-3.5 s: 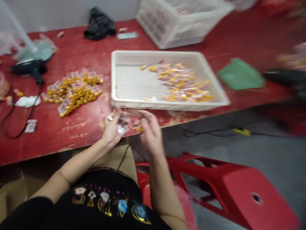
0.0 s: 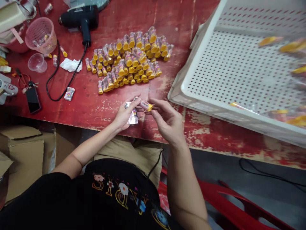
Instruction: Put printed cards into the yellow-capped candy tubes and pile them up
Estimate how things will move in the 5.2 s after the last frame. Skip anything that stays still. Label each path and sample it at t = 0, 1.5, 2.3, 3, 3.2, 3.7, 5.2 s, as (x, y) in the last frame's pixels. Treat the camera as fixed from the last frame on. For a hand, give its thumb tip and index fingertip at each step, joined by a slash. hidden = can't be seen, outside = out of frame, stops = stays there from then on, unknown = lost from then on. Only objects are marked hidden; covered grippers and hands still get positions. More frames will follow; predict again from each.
stack of printed cards: (133, 117) (162, 117) (157, 133) (160, 141) (160, 142) (157, 145) (137, 122)
yellow-capped candy tube: (145, 105) (168, 60) stops
yellow-capped candy tube: hidden hidden (188, 129) (207, 151) (195, 148) (180, 143) hidden
left hand: (141, 99)/(141, 93) (179, 105)/(173, 104) (174, 112)/(167, 115) (172, 117)/(175, 116) (174, 119)/(171, 119) (177, 126)/(166, 120) (146, 106)/(143, 107)

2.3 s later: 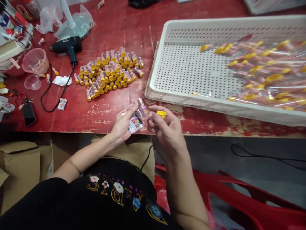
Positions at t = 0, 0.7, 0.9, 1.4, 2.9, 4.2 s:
stack of printed cards: (135, 123) (140, 130) (139, 130) (136, 132) (122, 119) (140, 131)
yellow-capped candy tube: (155, 114) (167, 126) (161, 128) (150, 126) hidden hidden
yellow-capped candy tube: (205, 95) (205, 95) (205, 95) (205, 95) (205, 94) (160, 125)
left hand: (142, 104)/(139, 107) (143, 108)/(147, 108) (144, 109)/(144, 110) (144, 113)/(140, 111) (127, 105)/(125, 106) (148, 106)/(142, 114)
right hand: (149, 114)/(150, 111) (165, 131)/(179, 125) (166, 136)/(176, 127) (154, 137)/(162, 127) (200, 64)/(201, 74) (161, 133)/(176, 124)

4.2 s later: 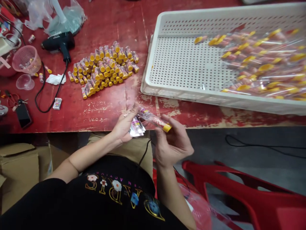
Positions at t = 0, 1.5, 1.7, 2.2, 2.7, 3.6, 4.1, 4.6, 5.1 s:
stack of printed cards: (137, 127) (118, 111) (116, 114) (127, 108) (129, 116) (135, 126) (131, 120) (125, 106) (119, 100)
yellow-capped candy tube: (156, 121) (127, 66) hidden hidden hidden hidden hidden hidden hidden
yellow-capped candy tube: hidden hidden (162, 53) (150, 107) (150, 119) (146, 112) (138, 105) (129, 92) (130, 63)
left hand: (143, 102)/(138, 110) (119, 100)/(118, 96) (120, 101)/(118, 99) (130, 92)/(125, 98) (129, 95)/(127, 104) (141, 102)/(138, 105) (135, 98)/(133, 98) (124, 86)/(124, 88) (118, 89)/(120, 86)
right hand: (157, 128)/(171, 118) (135, 62)/(132, 62) (153, 52)/(153, 56) (144, 94)/(147, 93) (144, 121)/(149, 105) (149, 127)/(156, 111) (144, 115)/(144, 107) (133, 97)/(132, 93) (136, 63)/(134, 61)

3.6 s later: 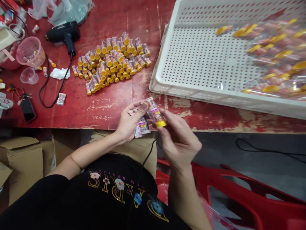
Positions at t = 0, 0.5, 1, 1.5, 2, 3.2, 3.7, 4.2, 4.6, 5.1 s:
stack of printed cards: (142, 127) (138, 120) (131, 104) (125, 97) (136, 112) (151, 132) (142, 129) (144, 131) (145, 133) (142, 132)
yellow-capped candy tube: (156, 113) (147, 104) (136, 89) (139, 57) hidden hidden hidden hidden hidden hidden
yellow-capped candy tube: hidden hidden hidden hidden (245, 69) (184, 133) (189, 137) (182, 132) (174, 131) (161, 123)
left hand: (151, 102)/(146, 104) (144, 97)/(141, 96) (132, 83)/(131, 84) (124, 85)/(126, 82) (143, 95)/(138, 98) (163, 107)/(155, 115) (153, 106)/(147, 114) (156, 109)/(149, 116) (160, 114)/(152, 117) (163, 129)/(158, 107)
right hand: (157, 129)/(167, 113) (152, 115)/(154, 107) (140, 95)/(140, 91) (146, 56)/(144, 55) (232, 52)/(236, 59) (171, 132)/(185, 122) (181, 136)/(190, 128) (184, 134)/(188, 130) (171, 137)/(186, 127) (163, 133)/(172, 126)

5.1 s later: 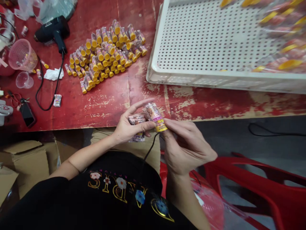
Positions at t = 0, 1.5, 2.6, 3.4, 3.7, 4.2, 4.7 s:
stack of printed cards: (137, 128) (125, 114) (124, 108) (120, 108) (126, 119) (126, 121) (129, 123)
yellow-capped candy tube: hidden hidden (159, 51) (153, 75) (157, 105) (154, 115) (153, 118)
left hand: (158, 124)/(153, 100) (125, 97)/(126, 97) (127, 90)/(125, 93) (118, 91)/(119, 95) (130, 97)/(129, 99) (129, 95)/(126, 105) (136, 98)/(133, 106)

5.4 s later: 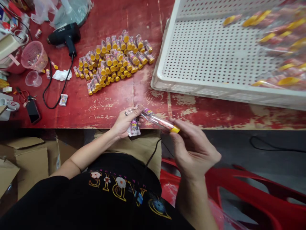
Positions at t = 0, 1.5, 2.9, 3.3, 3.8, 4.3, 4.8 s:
stack of printed cards: (134, 128) (118, 114) (131, 120) (136, 126) (137, 129) (136, 129) (130, 121)
yellow-capped candy tube: (164, 123) (131, 60) hidden hidden hidden hidden hidden
yellow-capped candy tube: hidden hidden (152, 106) (156, 114) (162, 116) (159, 116) (148, 112)
left hand: (145, 105)/(141, 113) (120, 99)/(119, 98) (133, 96)/(130, 105) (139, 99)/(136, 108) (142, 100)/(139, 111) (145, 102)/(140, 112) (147, 108)/(141, 113)
right hand: (170, 134)/(175, 122) (130, 67)/(130, 65) (151, 106)/(148, 99) (162, 116)/(163, 109) (165, 120)/(169, 113) (162, 122)/(168, 114) (155, 127)/(159, 112)

